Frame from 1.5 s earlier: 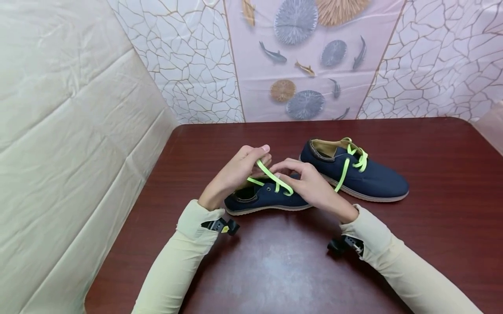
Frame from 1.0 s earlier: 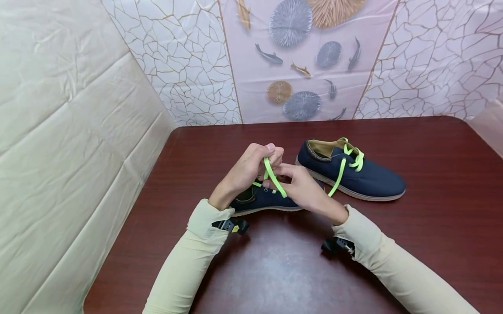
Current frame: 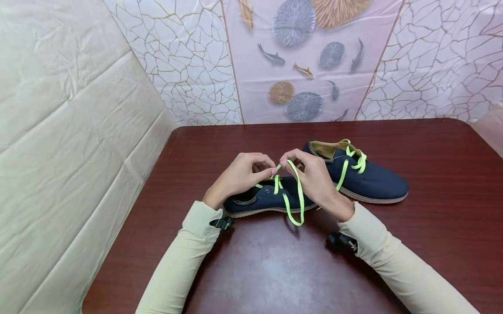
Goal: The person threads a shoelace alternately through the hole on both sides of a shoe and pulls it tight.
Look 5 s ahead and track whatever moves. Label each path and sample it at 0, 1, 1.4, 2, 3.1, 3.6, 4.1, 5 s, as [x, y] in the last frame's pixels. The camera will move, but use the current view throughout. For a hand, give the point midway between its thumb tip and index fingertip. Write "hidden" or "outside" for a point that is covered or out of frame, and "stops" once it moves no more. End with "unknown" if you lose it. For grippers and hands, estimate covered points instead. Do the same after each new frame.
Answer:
neon green shoelace: [296, 181] [288, 185] [287, 184] [287, 183] [286, 188] [286, 188] [286, 187] [276, 184]
left hand: [281, 170] [273, 179] [271, 179] [271, 178] [274, 183] [276, 182] [277, 181] [268, 161]
right hand: [286, 163] [281, 165] [278, 167] [278, 168] [278, 181] [279, 179] [278, 172] [278, 169]

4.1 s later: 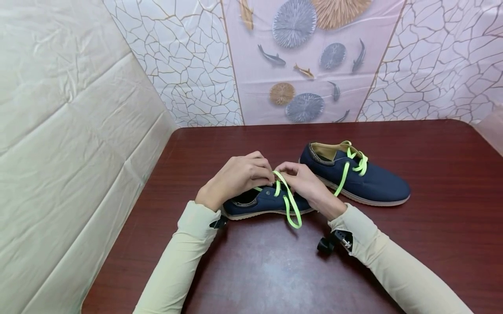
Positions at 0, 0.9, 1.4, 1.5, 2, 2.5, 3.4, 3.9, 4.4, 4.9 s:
neon green shoelace: [286, 189] [276, 186] [276, 185] [276, 184] [275, 181] [276, 182] [274, 184] [273, 185] [267, 188] [255, 184]
left hand: [277, 183] [268, 163] [264, 154] [263, 151] [256, 143] [253, 137] [247, 133] [236, 129] [261, 144] [265, 147]
right hand: [278, 174] [279, 171] [279, 171] [280, 170] [287, 182] [286, 176] [281, 174] [279, 180] [279, 177] [272, 175]

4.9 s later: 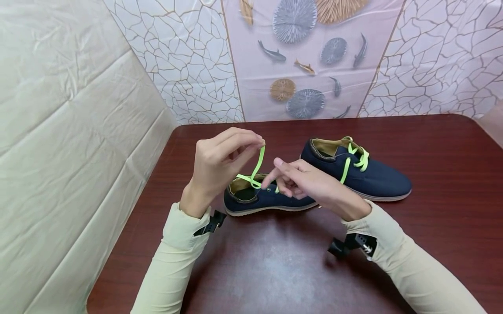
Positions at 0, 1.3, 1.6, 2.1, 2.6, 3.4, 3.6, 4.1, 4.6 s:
neon green shoelace: [256, 181] [275, 176] [277, 176] [279, 178] [275, 177] [270, 174] stops
left hand: [266, 144] [275, 163] [273, 179] [275, 181] [276, 183] [269, 192] stops
right hand: [273, 172] [284, 159] [294, 149] [294, 157] [279, 177] [274, 177] stops

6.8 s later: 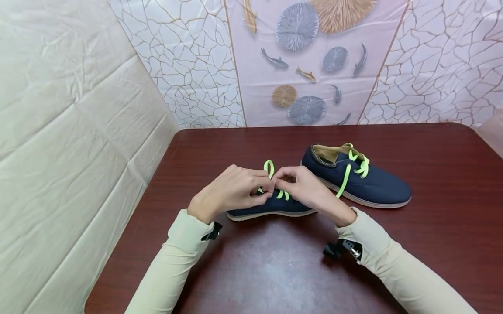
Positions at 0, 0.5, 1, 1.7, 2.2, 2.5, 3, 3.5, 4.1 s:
neon green shoelace: [270, 175] [269, 185] [265, 186] [263, 191] [268, 195] [269, 196] [268, 194] [266, 191] [268, 189]
left hand: [271, 194] [265, 179] [248, 159] [237, 164] [243, 197] [245, 197] [245, 177] [238, 173] [239, 156]
right hand: [277, 182] [280, 174] [274, 176] [274, 179] [274, 180] [275, 180] [276, 178] [276, 176] [272, 172]

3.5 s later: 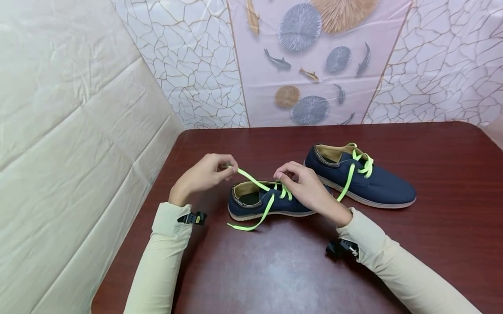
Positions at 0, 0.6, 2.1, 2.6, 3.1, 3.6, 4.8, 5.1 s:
left hand: [241, 173] [242, 157] [271, 181] [271, 177] [272, 176] [271, 179] [254, 160] [246, 154]
right hand: [279, 176] [275, 172] [283, 185] [280, 186] [277, 185] [276, 184] [278, 195] [279, 196]

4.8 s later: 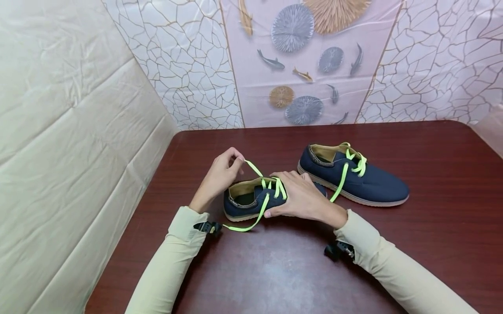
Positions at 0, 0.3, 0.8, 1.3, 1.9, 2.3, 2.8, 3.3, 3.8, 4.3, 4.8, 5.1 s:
navy blue shoe: [273, 200] [273, 200] [273, 200] [273, 200] [273, 201] [274, 201] [275, 202] [277, 201] [277, 199] [278, 198] [278, 198] [293, 203]
navy blue shoe: [355, 178] [355, 178] [355, 178] [355, 178] [355, 178] [355, 178] [355, 178] [355, 178] [351, 176] [351, 179] [322, 173] [310, 170]
left hand: [249, 160] [240, 155] [228, 149] [230, 156] [243, 173] [254, 176] [259, 195] [258, 191] [255, 190] [249, 191] [247, 190] [260, 195]
right hand: [273, 195] [274, 196] [274, 198] [276, 199] [278, 200] [283, 194] [292, 197] [321, 173] [347, 164] [366, 183] [340, 174] [336, 172]

